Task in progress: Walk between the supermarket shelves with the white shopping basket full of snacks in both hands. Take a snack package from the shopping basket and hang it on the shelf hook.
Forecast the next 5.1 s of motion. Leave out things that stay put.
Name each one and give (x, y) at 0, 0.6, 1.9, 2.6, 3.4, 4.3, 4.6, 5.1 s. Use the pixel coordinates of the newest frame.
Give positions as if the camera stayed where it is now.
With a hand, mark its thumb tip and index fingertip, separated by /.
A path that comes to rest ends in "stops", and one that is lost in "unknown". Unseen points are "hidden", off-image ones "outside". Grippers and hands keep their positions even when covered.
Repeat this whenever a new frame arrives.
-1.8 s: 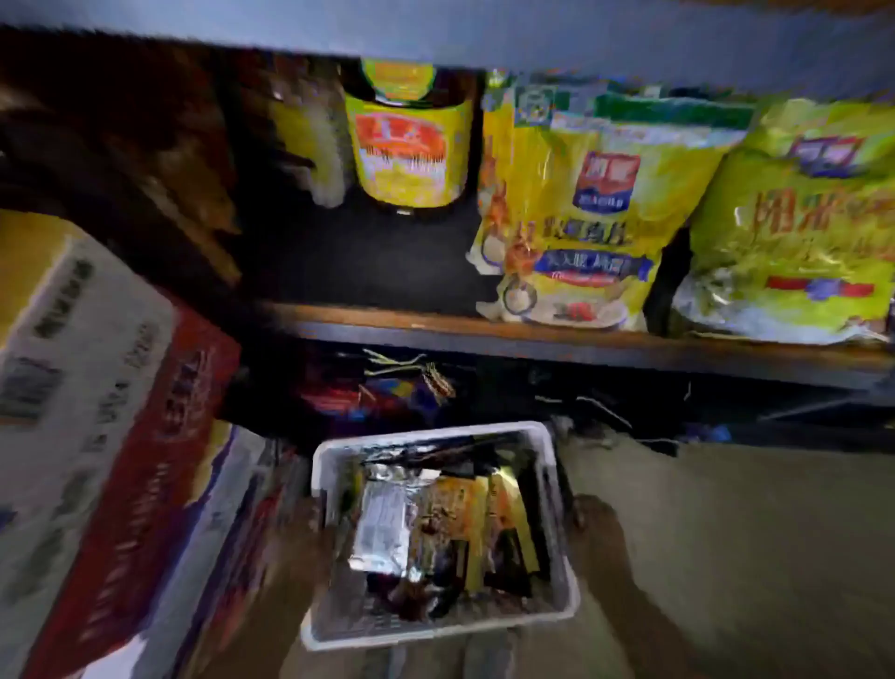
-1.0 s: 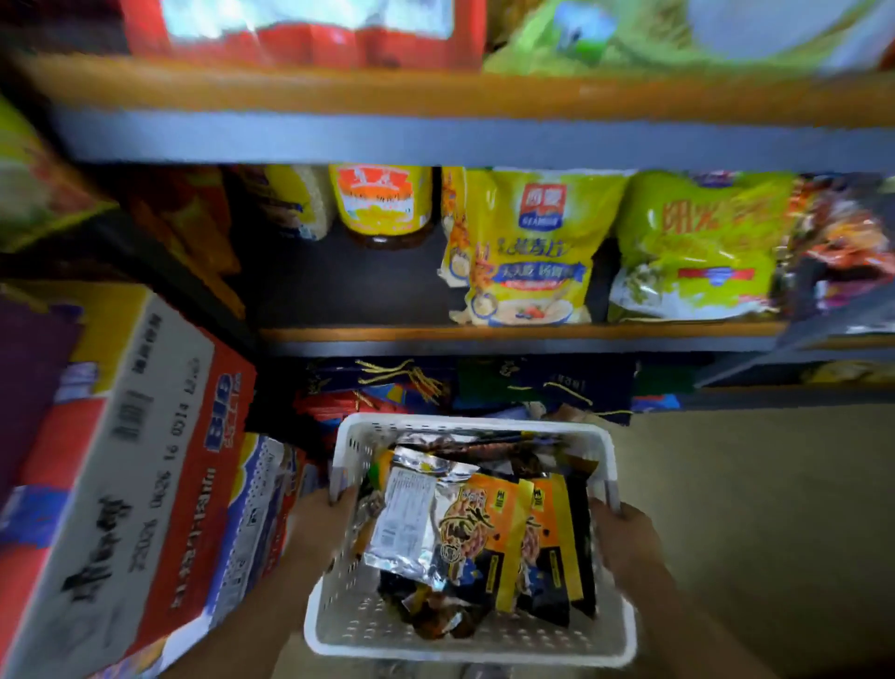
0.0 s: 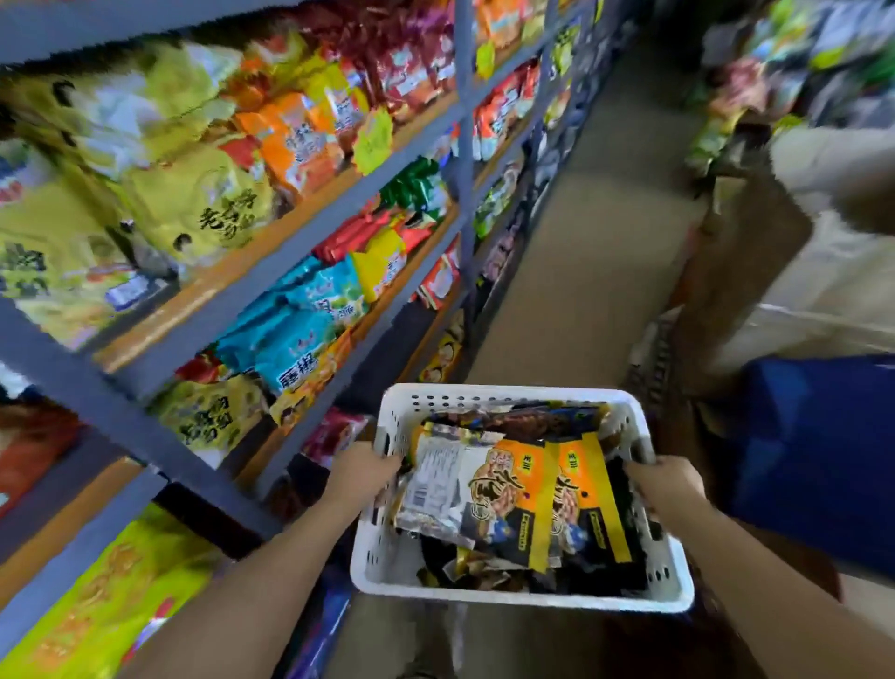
white shopping basket: (519, 498) (586, 276) (678, 113) (782, 87) outside outside stops
orange peanut packet: (475, 493) (475, 493) (475, 493) (475, 493) (475, 493) (475, 493) outside outside
orange peanut packet: (580, 501) (580, 501) (580, 501) (580, 501) (580, 501) (580, 501) (887, 261) outside
left hand: (392, 464)/(381, 479) (521, 242)/(518, 243) (645, 96)/(642, 98) (766, 70)/(760, 72) outside (888, 218)/(891, 219) (876, 230)/outside (879, 216)/outside
right hand: (621, 465)/(634, 484) (662, 268)/(661, 281) (724, 107)/(722, 114) (819, 89)/(813, 89) outside outside outside outside

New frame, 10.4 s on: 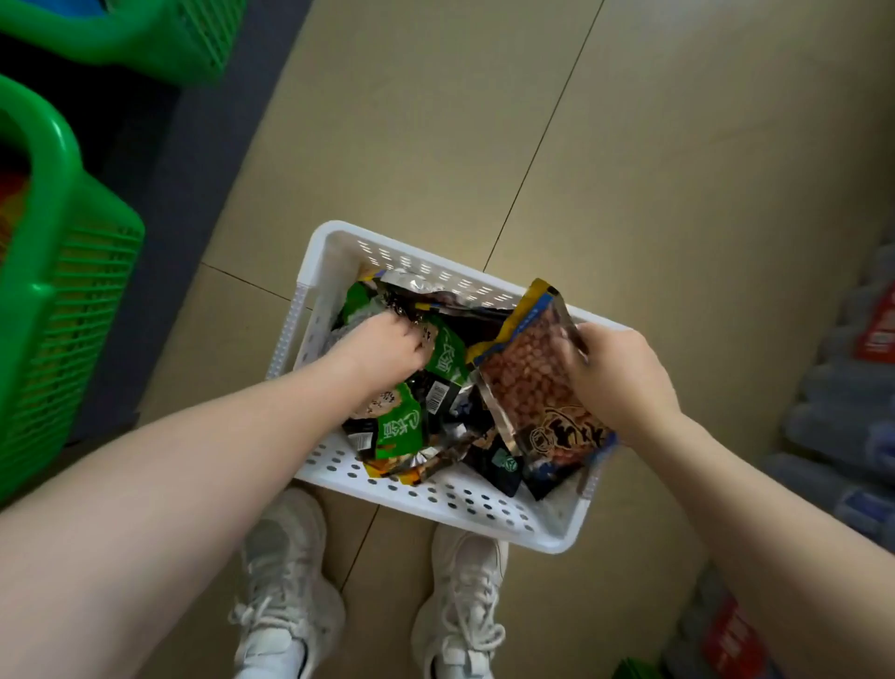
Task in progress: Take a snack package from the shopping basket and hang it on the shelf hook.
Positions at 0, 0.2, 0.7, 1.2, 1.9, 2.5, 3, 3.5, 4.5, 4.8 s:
blue peanut packet: (543, 392) (568, 428) hidden hidden hidden hidden hidden hidden hidden hidden
right hand: (555, 335)/(570, 361) (519, 372)/(553, 346) unknown

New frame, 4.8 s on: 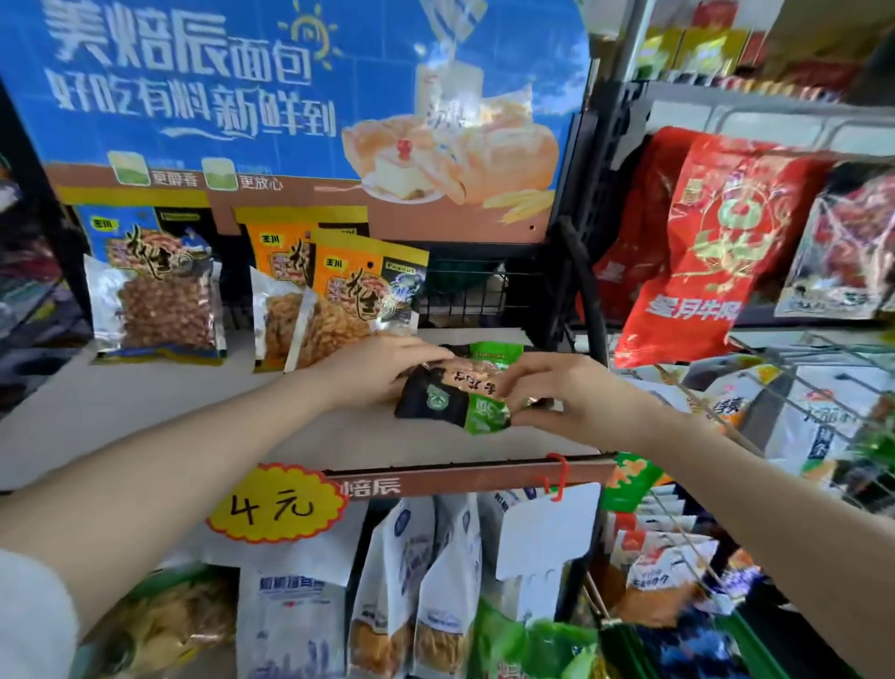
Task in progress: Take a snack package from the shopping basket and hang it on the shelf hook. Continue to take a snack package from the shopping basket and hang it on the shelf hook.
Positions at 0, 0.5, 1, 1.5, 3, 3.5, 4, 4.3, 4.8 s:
green and black peanut packet: (464, 388) (481, 299) (497, 313) (494, 302) hidden hidden hidden hidden hidden
left hand: (412, 369)/(454, 347) (473, 347)/(435, 308) (471, 343)/(443, 297) (472, 335)/(443, 309) outside outside outside outside outside
right hand: (510, 417)/(512, 412) (532, 221)/(535, 223) (519, 211)/(501, 224) (471, 203)/(473, 199) outside outside outside outside outside

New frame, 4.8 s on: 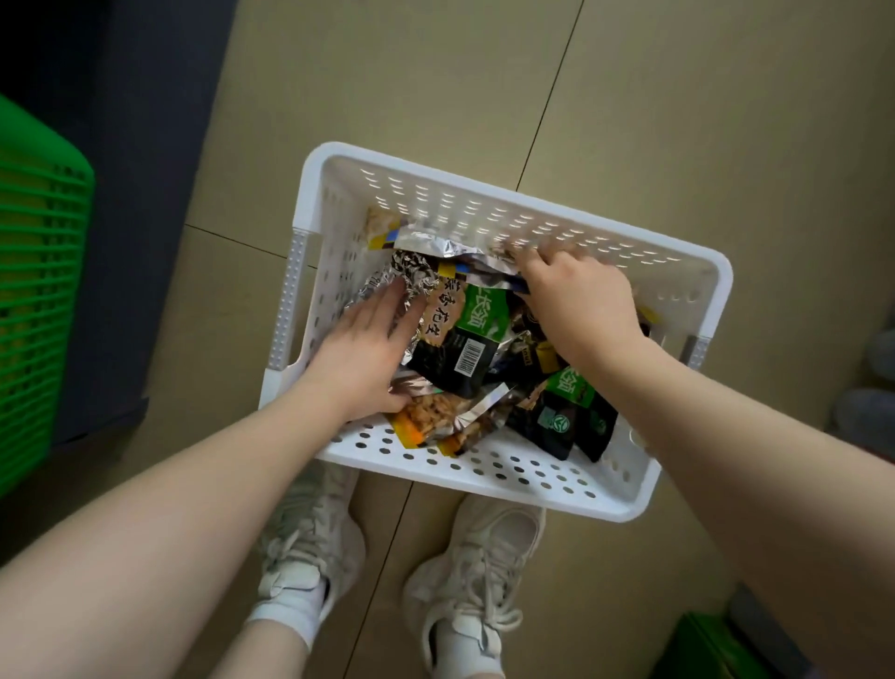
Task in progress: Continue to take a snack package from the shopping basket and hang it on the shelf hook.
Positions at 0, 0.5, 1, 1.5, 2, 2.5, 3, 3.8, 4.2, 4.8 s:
green and black peanut packet: (441, 322) (443, 309) (451, 270) (519, 286) hidden hidden hidden hidden hidden hidden
blue peanut packet: (489, 266) (580, 288) (577, 261) (639, 262) hidden hidden hidden hidden hidden hidden
left hand: (406, 403)/(421, 294) (406, 363)/(434, 276) (388, 272)/(413, 230) (397, 314)/(431, 263) unknown
right hand: (540, 282)/(529, 249) (553, 285)/(576, 298) (576, 265)/(590, 258) (654, 240)/(660, 252) unknown

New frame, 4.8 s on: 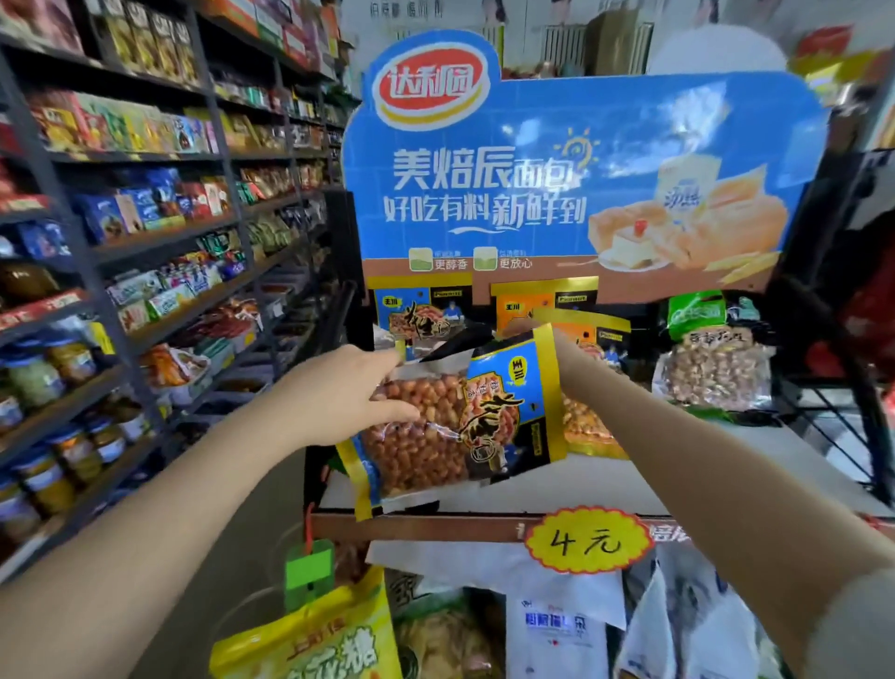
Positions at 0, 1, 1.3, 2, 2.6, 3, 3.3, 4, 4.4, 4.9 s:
green and black peanut packet: (459, 343) (416, 429) (424, 371) (729, 394) (789, 406) hidden hidden hidden hidden hidden
blue peanut packet: (450, 423) (440, 293) (408, 317) (408, 317) hidden hidden hidden hidden hidden hidden
left hand: (424, 404)/(390, 387) (388, 439)/(394, 374) (422, 375)/(404, 345) (605, 400)/(594, 379) outside outside outside outside outside outside
right hand: (517, 360)/(505, 343) (460, 219)/(461, 223) (475, 265)/(462, 280) (729, 321)/(714, 311) outside outside unknown

